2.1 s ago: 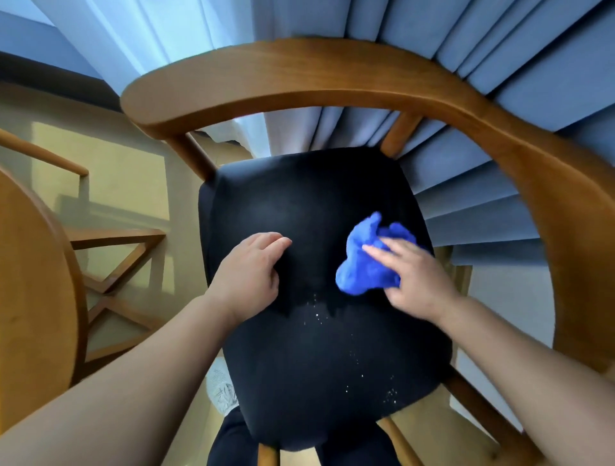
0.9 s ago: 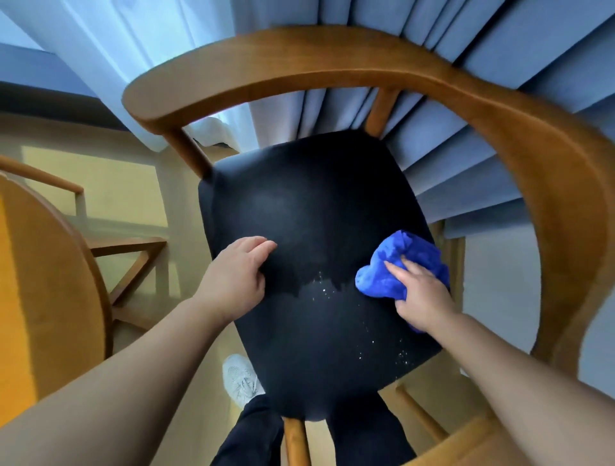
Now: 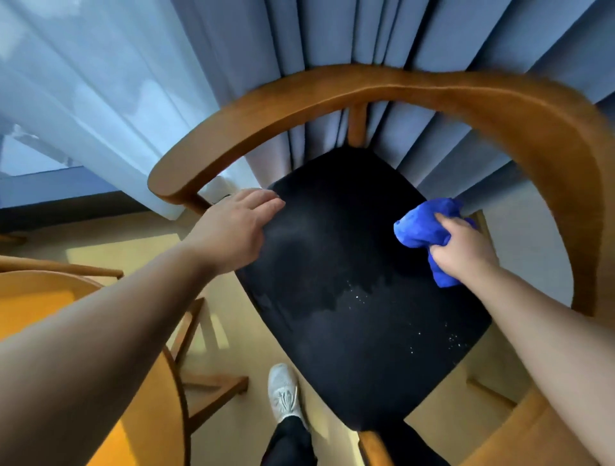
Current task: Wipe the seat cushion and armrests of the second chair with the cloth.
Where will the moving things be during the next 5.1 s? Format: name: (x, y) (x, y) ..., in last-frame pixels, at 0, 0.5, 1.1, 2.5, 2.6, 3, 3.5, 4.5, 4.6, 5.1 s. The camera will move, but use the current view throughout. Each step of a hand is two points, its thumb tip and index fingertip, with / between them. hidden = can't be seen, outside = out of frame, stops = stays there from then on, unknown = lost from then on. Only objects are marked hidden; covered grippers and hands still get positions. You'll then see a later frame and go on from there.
blue cleaning cloth: (430, 232) (439, 243) (384, 291) (460, 272) (456, 275) (392, 336) (432, 316) (416, 356) (382, 372) (336, 346)
left hand: (257, 222)/(280, 195) (259, 272)/(284, 251) (255, 268)/(281, 251) (319, 268)/(345, 254) (314, 266)/(341, 252) (296, 281)/(325, 265) (318, 274)/(349, 261) (300, 261)/(329, 249) (291, 261)/(319, 247) (238, 284)/(262, 259)
right hand: (440, 245)/(433, 219) (437, 257)/(449, 228) (360, 310)/(375, 276) (457, 287)/(474, 257) (453, 291)/(467, 264) (366, 356)/(387, 322) (425, 338)/(448, 306) (392, 361)/(423, 338) (354, 376)/(386, 356) (334, 367)/(344, 324)

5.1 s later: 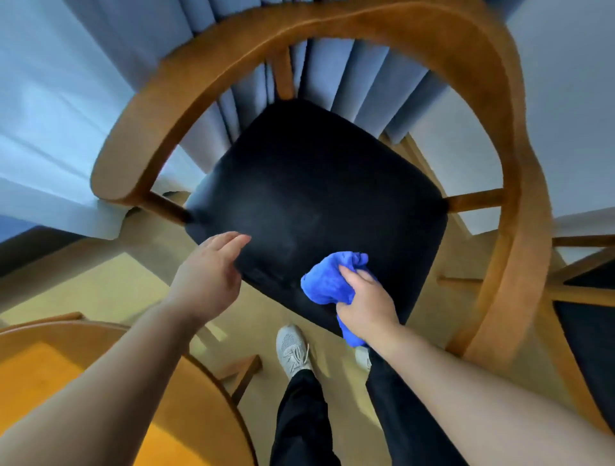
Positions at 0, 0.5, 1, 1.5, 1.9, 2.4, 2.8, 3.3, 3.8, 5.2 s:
blue cleaning cloth: (337, 285) (274, 274) (339, 315) (361, 324) (400, 303) (251, 218) (115, 161) (141, 159) (175, 111) (331, 32)
left hand: (232, 263)/(246, 231) (218, 331)/(218, 291) (260, 374)/(249, 336) (268, 391)/(252, 344) (291, 451)/(252, 381) (103, 392)/(65, 317) (44, 274)/(15, 217) (94, 217)/(65, 170) (124, 164)/(103, 119) (245, 75)/(238, 30)
right hand: (342, 302)/(337, 265) (294, 294)/(264, 290) (366, 338)/(337, 337) (392, 326)/(346, 328) (448, 313)/(369, 298) (314, 232)/(226, 222) (168, 171)/(87, 168) (171, 172)/(89, 158) (200, 126)/(135, 107) (348, 47)/(304, 17)

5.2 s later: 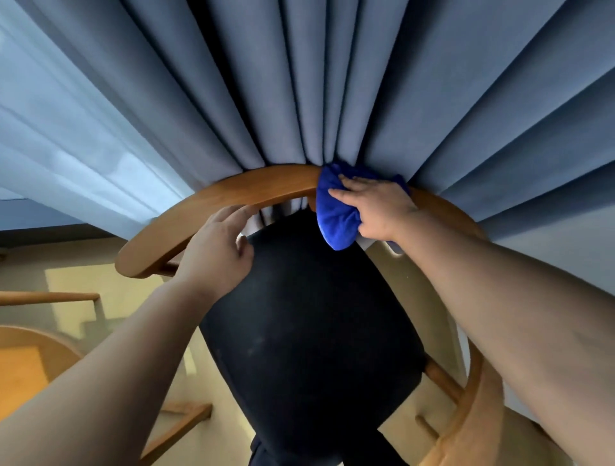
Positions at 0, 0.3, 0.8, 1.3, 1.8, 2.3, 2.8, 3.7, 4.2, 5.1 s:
blue cleaning cloth: (348, 202) (373, 209) (418, 226) (451, 254) (468, 309) (467, 348) (452, 409) outside outside outside
left hand: (244, 238)/(254, 203) (260, 242)/(275, 206) (296, 263)/(313, 226) (317, 287)/(341, 253) (331, 301)/(361, 274) (337, 371)/(368, 341) (297, 434)/(328, 400) outside/(287, 461) outside outside
right hand: (358, 218)/(329, 184) (381, 227)/(355, 190) (420, 253)/(404, 206) (452, 286)/(447, 234) (461, 337)/(476, 285) (458, 371)/(483, 324) (436, 423)/(470, 385) outside outside outside

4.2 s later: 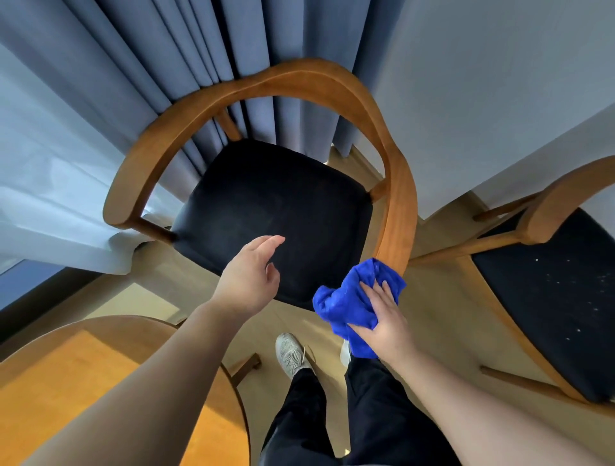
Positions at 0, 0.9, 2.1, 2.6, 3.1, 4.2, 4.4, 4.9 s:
blue cleaning cloth: (357, 302) (356, 238) (277, 82) (336, 104) (368, 142) (275, 90) (276, 90) (364, 136)
left hand: (268, 262)/(280, 233) (225, 199)/(236, 157) (231, 160)/(238, 137) (248, 159)/(256, 136) (257, 158)/(267, 135) (232, 177)/(236, 155) (239, 172)/(243, 149) (260, 166)/(267, 141)
right hand: (350, 314)/(363, 280) (377, 252)/(354, 210) (287, 107)/(261, 87) (341, 127)/(328, 107) (370, 158)/(362, 146) (287, 106)/(270, 101) (287, 106)/(270, 100) (370, 154)/(361, 141)

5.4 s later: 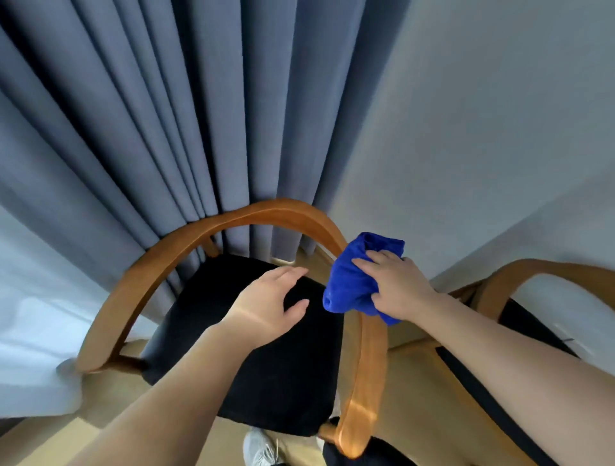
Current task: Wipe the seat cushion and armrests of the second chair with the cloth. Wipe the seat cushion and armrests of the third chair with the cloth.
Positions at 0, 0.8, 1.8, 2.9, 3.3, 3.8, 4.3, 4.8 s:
blue cleaning cloth: (358, 275) outside outside (545, 369) (531, 361) (507, 362) (488, 342) (479, 345)
left hand: (310, 297)/(308, 260) outside outside (522, 345)/(524, 345) (520, 345)/(521, 339) (497, 315)/(494, 298) (490, 316)/(490, 301) (490, 315)/(490, 301)
right hand: (370, 292)/(354, 254) outside outside (566, 368)/(550, 359) (534, 390)/(518, 377) (499, 383)/(488, 345) (470, 341)/(467, 318) (463, 347)/(451, 327)

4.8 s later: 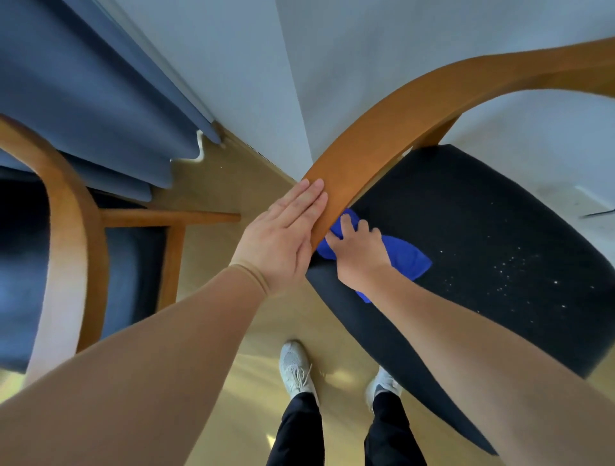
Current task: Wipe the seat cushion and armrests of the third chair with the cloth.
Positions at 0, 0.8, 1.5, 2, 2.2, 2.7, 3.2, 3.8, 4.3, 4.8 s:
blue cleaning cloth: (375, 254) (360, 281) (368, 271) (379, 333) (381, 329) (415, 188) (406, 283) (401, 307) (445, 180) (428, 344)
left hand: (306, 226)/(322, 192) (310, 228)/(322, 194) (307, 227)/(323, 191) (317, 227)/(327, 190) (360, 189)/(372, 152) (361, 181)/(374, 148) (364, 185)/(374, 147) stops
right hand: (343, 261)/(329, 230) (363, 298)/(338, 266) (372, 302)/(355, 268) (389, 355)/(352, 319) (385, 344)/(351, 318) (399, 181)/(394, 150) (396, 320)/(386, 280) (398, 338)/(382, 301) (438, 193)/(436, 153) (415, 371)/(416, 328)

